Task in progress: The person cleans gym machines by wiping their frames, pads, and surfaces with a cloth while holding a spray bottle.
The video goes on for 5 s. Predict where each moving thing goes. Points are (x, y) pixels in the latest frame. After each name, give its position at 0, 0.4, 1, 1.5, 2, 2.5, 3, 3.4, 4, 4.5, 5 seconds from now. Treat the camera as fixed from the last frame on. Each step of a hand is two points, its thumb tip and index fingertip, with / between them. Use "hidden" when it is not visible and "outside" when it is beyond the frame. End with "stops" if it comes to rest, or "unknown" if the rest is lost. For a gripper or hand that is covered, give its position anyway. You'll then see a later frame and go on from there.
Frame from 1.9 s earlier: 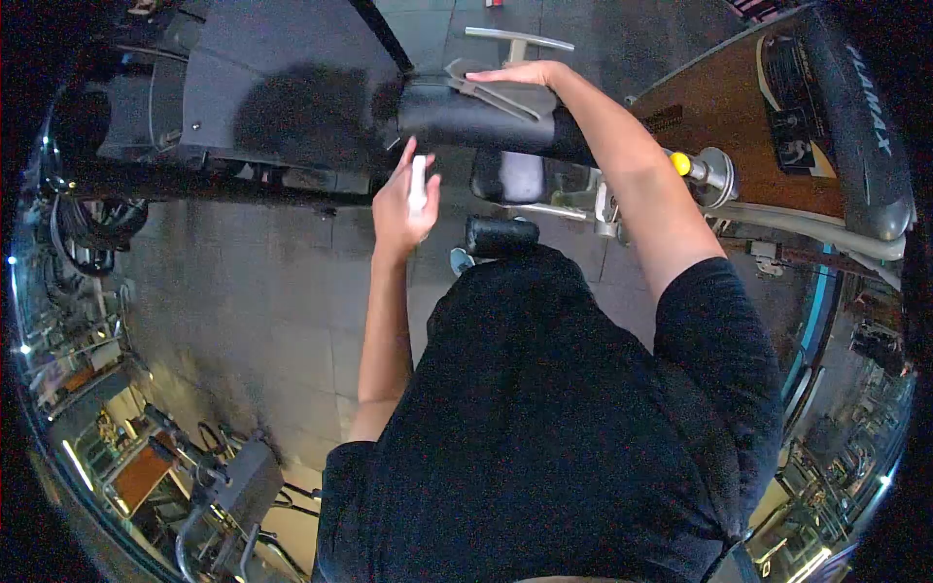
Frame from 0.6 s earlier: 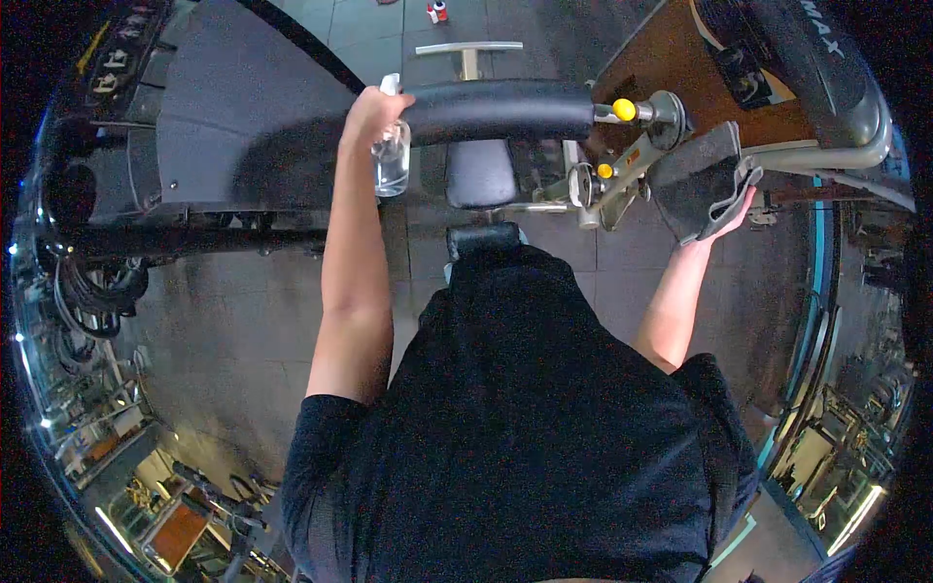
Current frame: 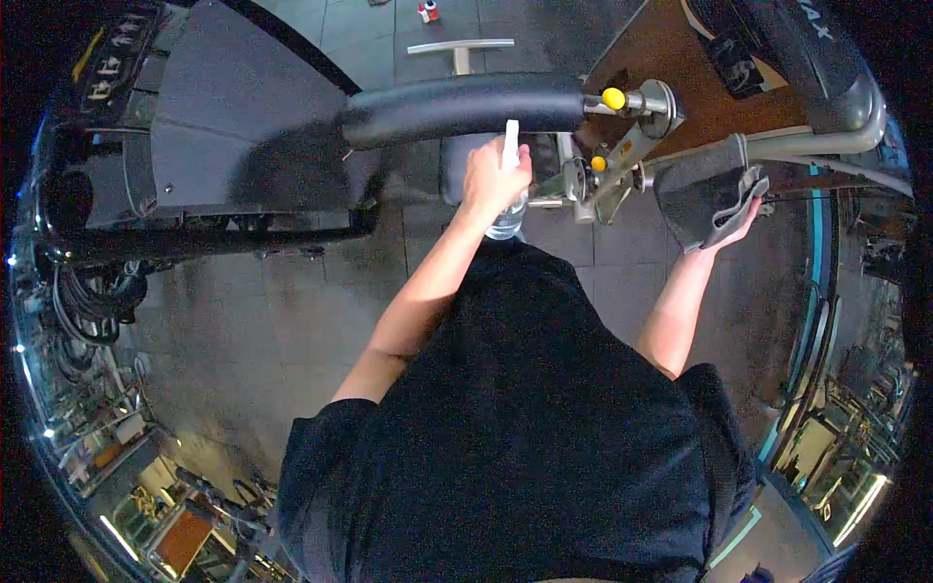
clear spray bottle with white trigger: (509, 192) (467, 202) (385, 238) (378, 339) (380, 308) (380, 306) (379, 323) (378, 299) (380, 320) (388, 292) (388, 342)
gray cleaning cloth: (709, 194) (704, 194) (614, 102) (430, 105) (399, 115) (496, 100) (372, 120) (536, 98) (375, 122) (533, 97) (360, 122)
left hand: (526, 151)/(514, 158) (476, 160)/(468, 167) (381, 198)/(373, 205) (361, 312)/(360, 320) (362, 276)/(361, 286) (365, 275)/(367, 285) (361, 294)/(364, 301) (364, 264)/(365, 275) (362, 290)/(365, 299) (379, 258)/(377, 267) (368, 312)/(370, 317)
right hand: (760, 201)/(751, 169) (753, 200)/(745, 170) (622, 104)/(623, 80) (420, 144)/(402, 77) (393, 146)/(390, 80) (471, 135)/(474, 64) (367, 150)/(353, 93) (512, 133)/(524, 64) (364, 151)/(355, 92) (502, 134)/(509, 63) (342, 153)/(332, 105)

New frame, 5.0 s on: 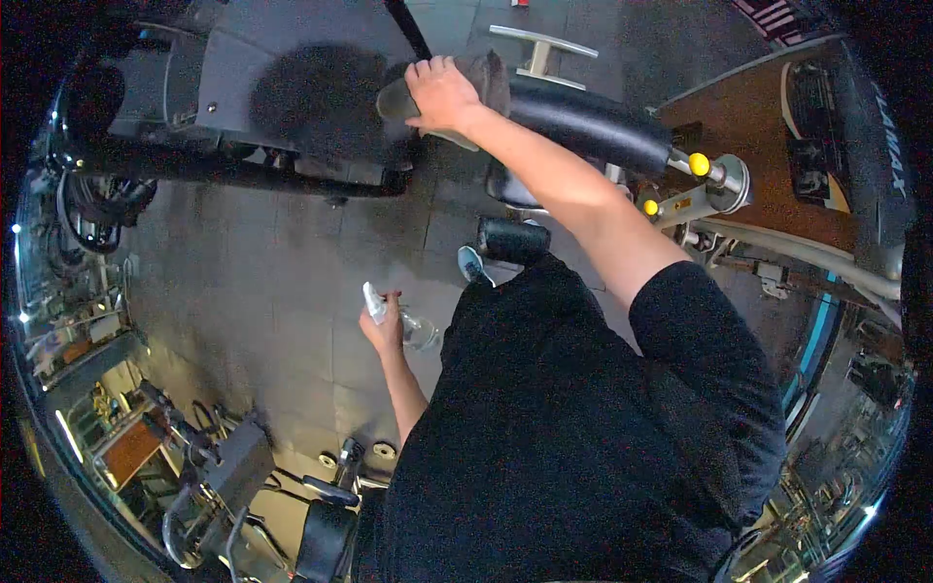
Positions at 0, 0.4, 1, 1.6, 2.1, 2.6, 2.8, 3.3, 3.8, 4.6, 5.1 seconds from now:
clear spray bottle with white trigger: (405, 324) (418, 285) (405, 316) (425, 273) (402, 319) (428, 274) (427, 278) (400, 322) (417, 287) (415, 311) (418, 327)
gray cleaning cloth: (445, 96) (627, 138) (442, 94) (641, 146) (450, 97) (644, 147) (611, 130) (467, 102) (629, 137) (616, 133) (506, 103)
left hand: (393, 289)/(393, 293) (415, 250)/(412, 257) (395, 285)/(393, 292) (425, 238)/(420, 245) (392, 287)/(392, 292) (432, 237)/(423, 245) (426, 245)/(419, 250) (389, 290)/(390, 297) (413, 251)/(410, 259) (407, 277)/(406, 284) (412, 296)/(411, 301)
right hand: (415, 122)/(420, 69) (588, 162)/(623, 99) (416, 124)/(413, 66) (606, 167)/(646, 112) (415, 123)/(423, 61) (605, 168)/(639, 110) (560, 152)/(594, 89) (440, 130)/(447, 64) (585, 159)/(619, 100) (575, 158)/(600, 97) (460, 126)/(481, 64)

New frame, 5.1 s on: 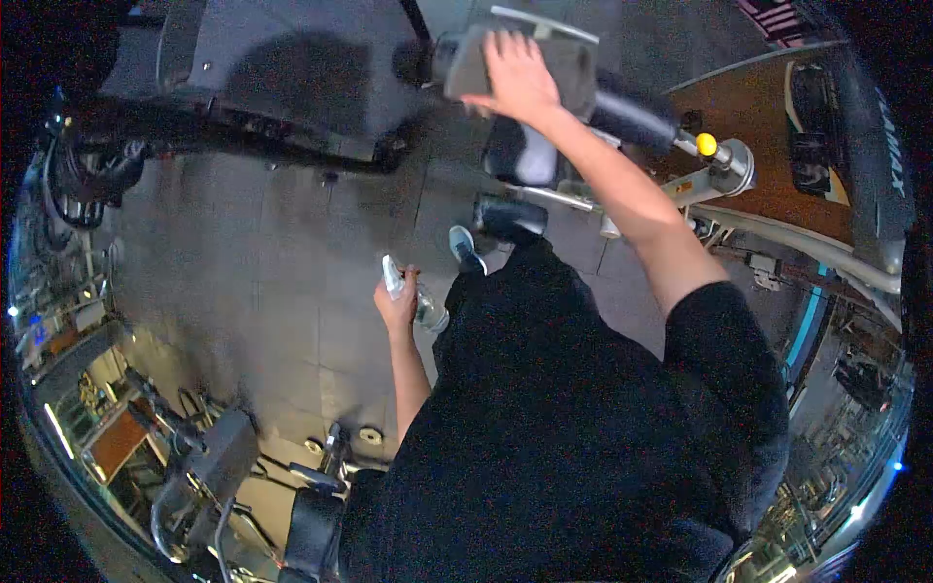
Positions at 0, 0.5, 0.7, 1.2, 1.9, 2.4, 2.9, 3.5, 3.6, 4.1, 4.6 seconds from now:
clear spray bottle with white trigger: (417, 302) (389, 308) (406, 303) (482, 296) (470, 287) (458, 245) (465, 242) stops
gray cleaning cloth: (520, 73) (608, 112) (629, 155) (640, 369) (582, 367) (512, 226) (526, 236) (509, 231) (525, 238) (506, 227) (508, 219)
left hand: (411, 269)/(410, 275) (392, 279)/(386, 285) (415, 274)/(407, 275) (506, 268)/(497, 266) (496, 267)/(486, 264) (471, 232)/(467, 218) (474, 229)/(469, 213) (472, 237)/(474, 227) (471, 239)/(472, 219) stops
right hand: (472, 93)/(498, 32) (564, 111)/(595, 66) (633, 156)/(644, 140) (674, 381)/(676, 354) (617, 371)/(615, 349) (493, 239)/(508, 207) (504, 243)/(523, 220) (484, 237)/(499, 218) (499, 242)/(510, 228) (483, 223)/(504, 206) (486, 210)/(513, 197)

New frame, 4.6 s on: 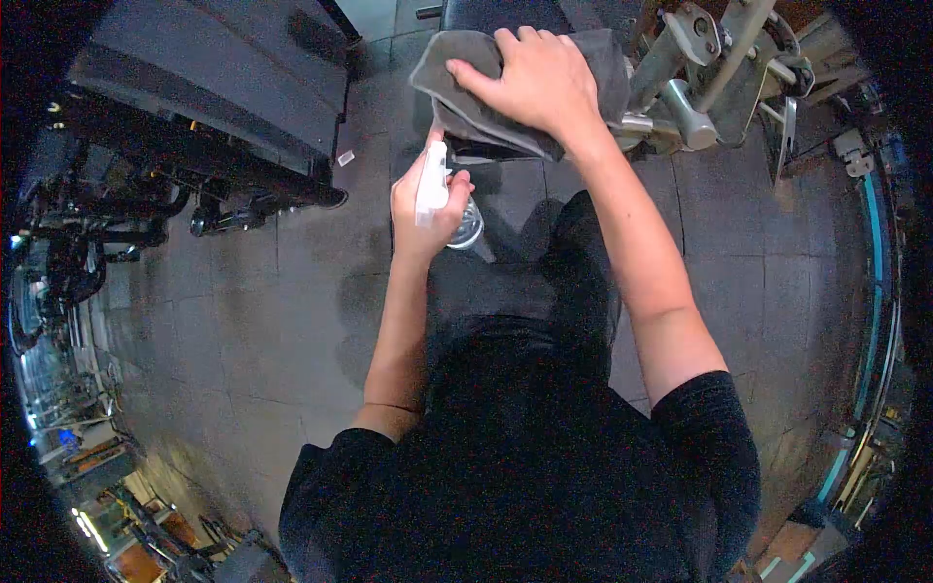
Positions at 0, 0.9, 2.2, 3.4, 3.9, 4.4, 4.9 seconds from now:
clear spray bottle with white trigger: (450, 207) (451, 218) (441, 194) (402, 277) (434, 269) (396, 300) (390, 295)
gray cleaning cloth: (518, 90) (479, 77) (580, 130) (643, 214) (492, 92) (535, 105) (534, 102)
left hand: (460, 178)/(438, 127) (464, 188)/(439, 131) (456, 160)/(446, 106) (404, 248)/(395, 208) (441, 243)/(438, 210) (399, 271)/(391, 243) (389, 257)/(382, 234)
right hand: (455, 71)/(507, 47) (412, 56)/(455, 53) (565, 162)/(587, 120) (655, 208)/(651, 176) (420, 69)/(471, 62) (483, 117)/(517, 50) (504, 91)/(534, 58)

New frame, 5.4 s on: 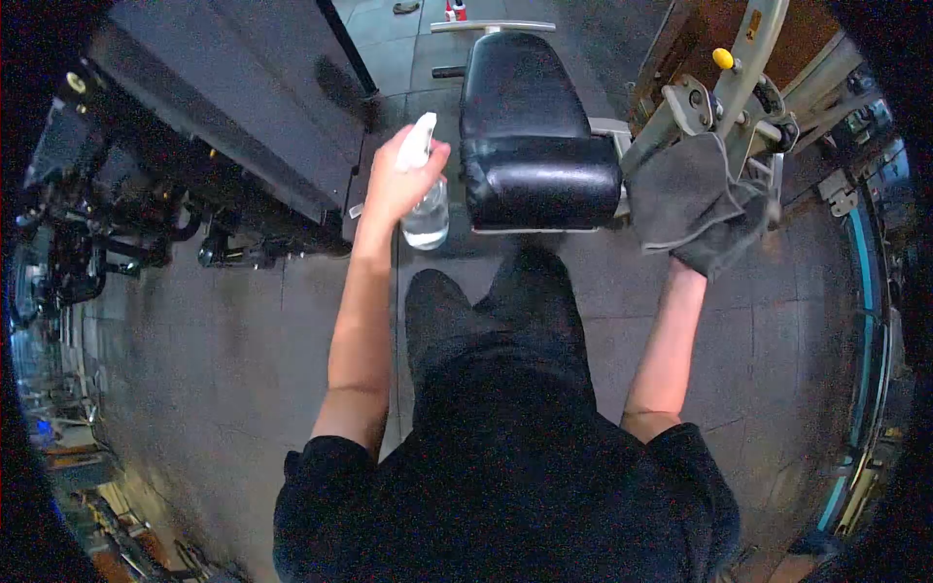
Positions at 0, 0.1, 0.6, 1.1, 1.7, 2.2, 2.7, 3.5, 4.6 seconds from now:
clear spray bottle with white trigger: (424, 197) (434, 164) (444, 149) (419, 281) (398, 270) (396, 273) (400, 281) (402, 260) (403, 272)
gray cleaning cloth: (698, 204) (703, 195) (562, 71) hidden hidden hidden hidden (480, 51) (537, 76)
left hand: (446, 151)/(437, 141) (465, 121)/(453, 113) (476, 123)/(465, 121) (425, 250)/(419, 254) (407, 244)/(402, 248) (404, 247)/(400, 249) (406, 252)/(401, 257) (409, 235)/(404, 239) (410, 245)/(404, 250)
right hand: (738, 194)/(723, 168) (739, 185)/(726, 159) (551, 89)/(548, 69) (470, 72)/(474, 34) (473, 117)/(457, 98) (489, 115)/(468, 86) (506, 100)/(486, 74) (463, 61)/(469, 55) (549, 96)/(541, 73)

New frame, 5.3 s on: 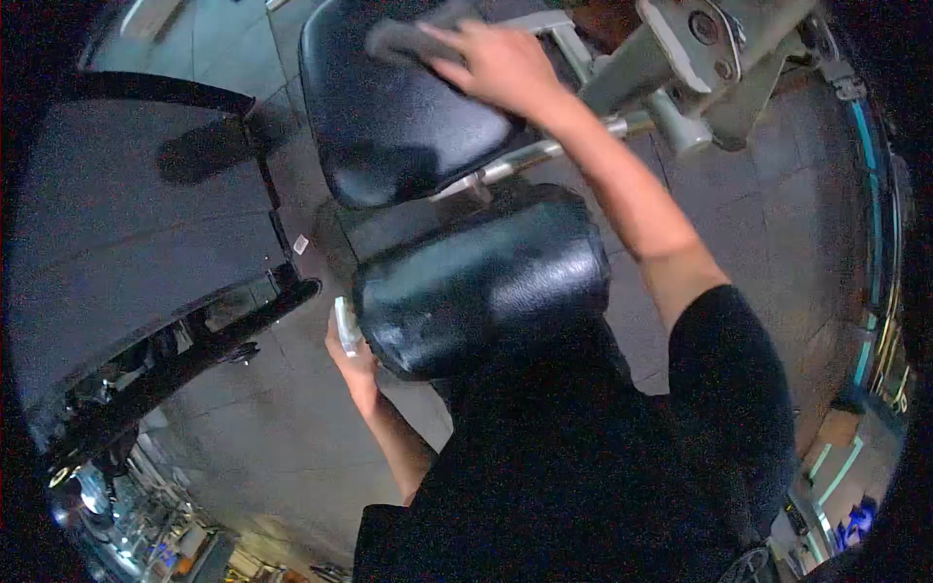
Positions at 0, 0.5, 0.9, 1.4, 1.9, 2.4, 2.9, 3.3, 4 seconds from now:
clear spray bottle with white trigger: (347, 329) (315, 250) (327, 225) (462, 356) (537, 270) (528, 255) (544, 417) (561, 399) (554, 404)
gray cleaning cloth: (427, 42) (479, 128) (479, 45) (703, 309) (696, 276) (686, 262) (529, 152) (534, 151) (527, 148)
left hand: (356, 323)/(354, 308) (344, 219)/(320, 201) (370, 197)/(325, 183) (461, 318)/(452, 316) (555, 233)/(539, 234) (545, 213)/(529, 216) (546, 404)/(530, 387) (561, 406)/(534, 374) (551, 402)/(536, 370)
right hand: (433, 65)/(421, 26) (448, 166)/(427, 126) (463, 31)/(467, 28) (721, 289)/(704, 256) (713, 295)/(696, 263) (703, 267)/(686, 237) (507, 186)/(493, 147) (509, 174)/(503, 146) (480, 154)/(481, 147)

